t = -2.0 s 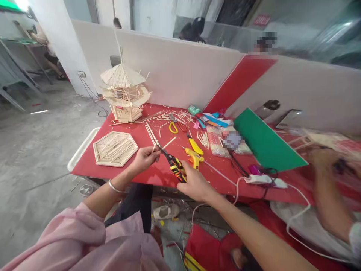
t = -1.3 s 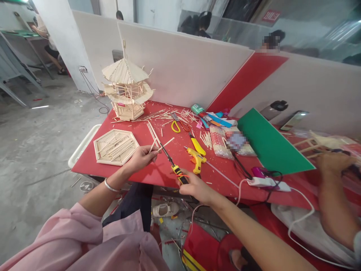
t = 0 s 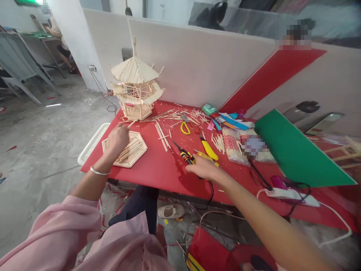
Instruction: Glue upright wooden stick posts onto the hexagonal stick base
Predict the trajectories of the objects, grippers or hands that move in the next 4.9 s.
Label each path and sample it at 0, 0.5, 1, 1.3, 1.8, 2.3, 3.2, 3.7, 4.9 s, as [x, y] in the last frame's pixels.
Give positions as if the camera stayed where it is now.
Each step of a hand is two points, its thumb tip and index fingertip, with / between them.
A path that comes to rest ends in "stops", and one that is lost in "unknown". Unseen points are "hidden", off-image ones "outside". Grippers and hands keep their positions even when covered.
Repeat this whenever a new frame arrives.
yellow and black snips: [186, 155] [197, 184] [197, 189] [194, 181] [191, 177] [191, 177] [186, 173] [189, 173] [185, 174]
thin wooden stick: hidden hidden [160, 123] [165, 139] [172, 153] [167, 153] [173, 153] [176, 156] [172, 155]
left hand: [128, 129]/[129, 134] [162, 137]/[158, 133] [160, 131]/[161, 133] [169, 149]/[165, 151] [172, 163]/[171, 166] [172, 163]/[171, 166] [173, 164]/[175, 168] [175, 167]/[176, 169] [173, 166]/[172, 171]
right hand: [188, 168]/[190, 166] [205, 204]/[199, 189] [207, 212]/[200, 193] [200, 203]/[196, 181] [195, 198]/[195, 174] [196, 197]/[197, 172] [192, 191]/[196, 167] [196, 193]/[198, 171] [193, 195]/[196, 170]

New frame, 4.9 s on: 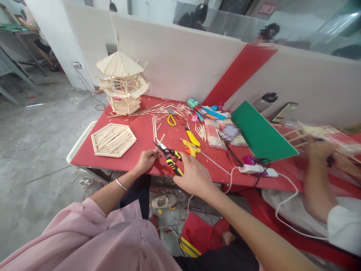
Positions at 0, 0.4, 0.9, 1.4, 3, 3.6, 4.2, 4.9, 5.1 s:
yellow and black snips: [170, 157] [171, 157] [174, 157] [171, 158] hidden [171, 165] [171, 151] [185, 161] [190, 166]
thin wooden stick: [160, 143] [160, 142] [161, 141] [162, 141] [162, 140] [162, 142] [132, 131] hidden hidden
left hand: [160, 153]/[160, 158] [159, 152]/[160, 157] [158, 152]/[161, 155] [159, 153]/[160, 158] [158, 145]/[157, 151] [155, 149]/[152, 156] [129, 135]/[126, 141] unknown

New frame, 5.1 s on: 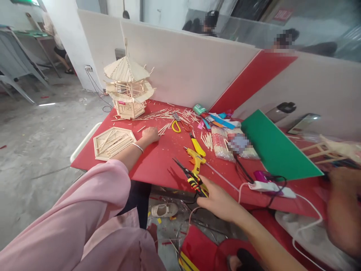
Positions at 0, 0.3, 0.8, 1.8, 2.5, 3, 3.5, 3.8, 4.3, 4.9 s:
yellow and black snips: [193, 179] [189, 186] [178, 175] [179, 170] [178, 172] [175, 171] [177, 169] [181, 169] [181, 173] [178, 172]
thin wooden stick: hidden [152, 128] [163, 147] [164, 150] [163, 152] [164, 154] [167, 152] [173, 148] [175, 151] [165, 148]
right hand: [200, 198]/[192, 178] [198, 207]/[190, 184] [183, 194]/[184, 170] [183, 188]/[181, 166] [183, 189]/[182, 167] [181, 188]/[183, 163] [182, 186]/[184, 164] [183, 188]/[182, 171] [182, 191]/[178, 167] [180, 189]/[174, 172]

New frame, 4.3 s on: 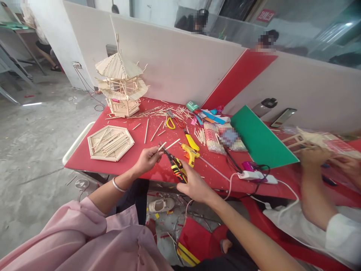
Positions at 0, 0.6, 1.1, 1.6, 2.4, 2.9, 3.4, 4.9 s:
yellow and black snips: [177, 166] [175, 166] [160, 144] [180, 157] [177, 170] [169, 165] [169, 165] [180, 168]
short wooden stick: [161, 148] [154, 144] hidden hidden [153, 143] [156, 152] [144, 139] hidden
thin wooden stick: [171, 145] [161, 144] hidden hidden hidden hidden hidden hidden
thin wooden stick: [147, 131] [147, 131] [147, 131] [147, 126] [163, 139] [173, 145] [149, 130] [154, 149]
left hand: [164, 151]/[158, 161] [157, 150]/[152, 157] [110, 133]/[109, 140] [146, 136]/[144, 136] [161, 151]/[154, 153] [164, 163]/[159, 163] [151, 145]/[149, 149] [157, 161]/[156, 160]
right hand: [179, 183]/[174, 162] [177, 182]/[171, 166] [161, 154]/[164, 152] [183, 168]/[183, 164] [179, 184]/[181, 167] [169, 151]/[171, 149] [171, 208]/[169, 205] [182, 184]/[176, 174]

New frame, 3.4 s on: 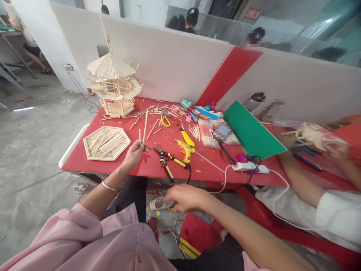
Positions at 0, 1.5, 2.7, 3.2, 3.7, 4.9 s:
yellow and black snips: [166, 160] [176, 162] [165, 159] [169, 158] [170, 160] [164, 159]
short wooden stick: [140, 137] hidden hidden hidden [157, 151] [142, 144]
thin wooden stick: [145, 127] [151, 146] [156, 144] [161, 142] [164, 140] [153, 137]
left hand: [147, 142]/[145, 146] [155, 157]/[154, 157] [155, 156]/[153, 161] [154, 154]/[155, 155] [158, 148]/[158, 151] [145, 144]/[143, 151]
right hand: [169, 202]/[168, 199] [178, 178]/[173, 169] [166, 176]/[171, 152] [171, 176]/[173, 154] [171, 178]/[169, 161] [169, 174]/[159, 168]

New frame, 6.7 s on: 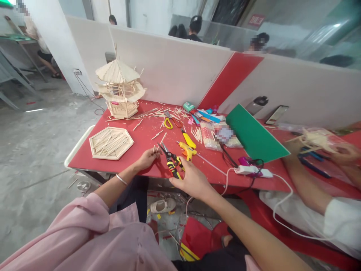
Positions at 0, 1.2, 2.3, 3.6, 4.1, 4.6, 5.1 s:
yellow and black snips: [173, 163] [170, 162] [173, 165] [190, 159] [182, 162] [177, 163] [176, 163]
short wooden stick: hidden hidden hidden [154, 143] [151, 136] hidden hidden
thin wooden stick: [161, 142] [160, 143] [161, 141] [156, 147] [156, 136] [151, 139] [146, 136]
left hand: [162, 154]/[161, 156] [164, 155]/[162, 160] [161, 154]/[160, 157] [161, 148]/[159, 150] [158, 135]/[151, 148] [157, 140]/[149, 152] [155, 140]/[147, 149]
right hand: [171, 178]/[176, 158] [171, 177]/[172, 164] [174, 180]/[174, 162] [186, 171]/[187, 159] [179, 176]/[183, 159] [176, 179]/[179, 159] [175, 179]/[179, 160]

